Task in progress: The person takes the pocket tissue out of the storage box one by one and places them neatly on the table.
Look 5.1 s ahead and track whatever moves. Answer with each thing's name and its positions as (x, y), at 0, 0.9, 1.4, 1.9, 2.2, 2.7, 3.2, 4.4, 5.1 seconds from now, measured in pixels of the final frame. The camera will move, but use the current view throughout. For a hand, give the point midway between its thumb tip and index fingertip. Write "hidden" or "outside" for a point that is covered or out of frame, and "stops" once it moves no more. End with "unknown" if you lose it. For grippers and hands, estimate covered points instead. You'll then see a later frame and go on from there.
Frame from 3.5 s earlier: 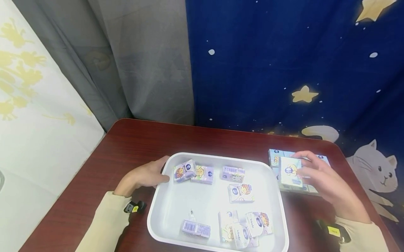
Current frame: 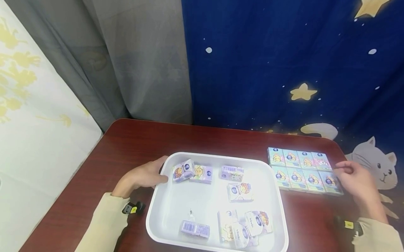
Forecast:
purple tissue pack with white cartoon: (232, 173) (232, 173) (232, 173) (230, 173) (229, 174) (231, 173) (243, 171) (291, 185) (289, 202)
right hand: (337, 168) (274, 166) (235, 170) (223, 173) (225, 175) (227, 172) (237, 165) (290, 177) (286, 196)

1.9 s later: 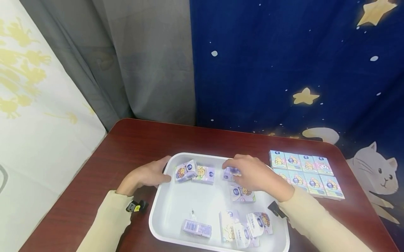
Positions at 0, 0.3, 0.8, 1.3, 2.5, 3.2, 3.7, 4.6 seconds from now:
purple tissue pack with white cartoon: (232, 174) (231, 175) (233, 174) (245, 172) (292, 187) (290, 204) stops
right hand: (225, 174) (227, 175) (230, 173) (239, 166) (291, 179) (287, 198) stops

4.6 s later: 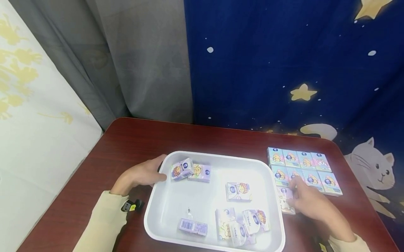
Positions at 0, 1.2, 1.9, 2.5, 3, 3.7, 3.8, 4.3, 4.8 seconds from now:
purple tissue pack with orange cartoon: (256, 220) (256, 220) (254, 221) (254, 222) (254, 214) (264, 207) (266, 206) (283, 200) (298, 201)
right hand: (286, 195) (273, 194) (246, 219) (250, 219) (246, 212) (257, 202) (260, 200) (278, 192) (294, 195)

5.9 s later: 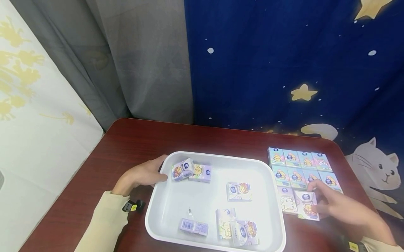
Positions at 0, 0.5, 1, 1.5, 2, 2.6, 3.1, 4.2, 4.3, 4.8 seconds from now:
purple tissue pack with orange cartoon: (245, 232) (245, 232) (245, 232) (245, 232) (245, 232) (245, 232) (244, 233) (247, 238) (246, 237) (245, 219)
right hand: (307, 201) (304, 200) (304, 202) (305, 201) (297, 195) (262, 204) (236, 227) (238, 232) (238, 232) (237, 216)

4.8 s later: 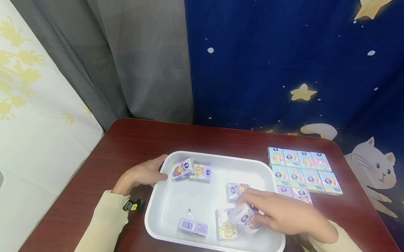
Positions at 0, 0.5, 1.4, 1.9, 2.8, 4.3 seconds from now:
purple tissue pack with orange cartoon: (246, 218) (256, 209) (275, 199) (287, 196) (314, 196) hidden
right hand: (238, 215) (248, 202) (271, 192) (283, 189) (314, 189) unknown

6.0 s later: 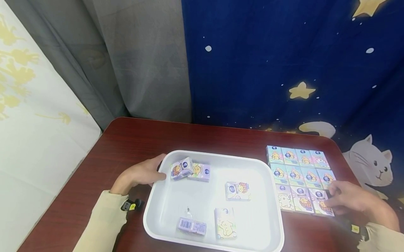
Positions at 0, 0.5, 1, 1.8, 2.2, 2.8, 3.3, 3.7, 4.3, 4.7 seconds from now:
purple tissue pack with orange cartoon: (237, 190) (237, 190) (237, 190) (237, 190) (237, 190) (236, 191) (236, 192) (237, 190) (245, 192) (249, 191)
right hand: (325, 202) (325, 200) (318, 195) (264, 192) (243, 192) (229, 195) (230, 200) (234, 197) (237, 193) (240, 188)

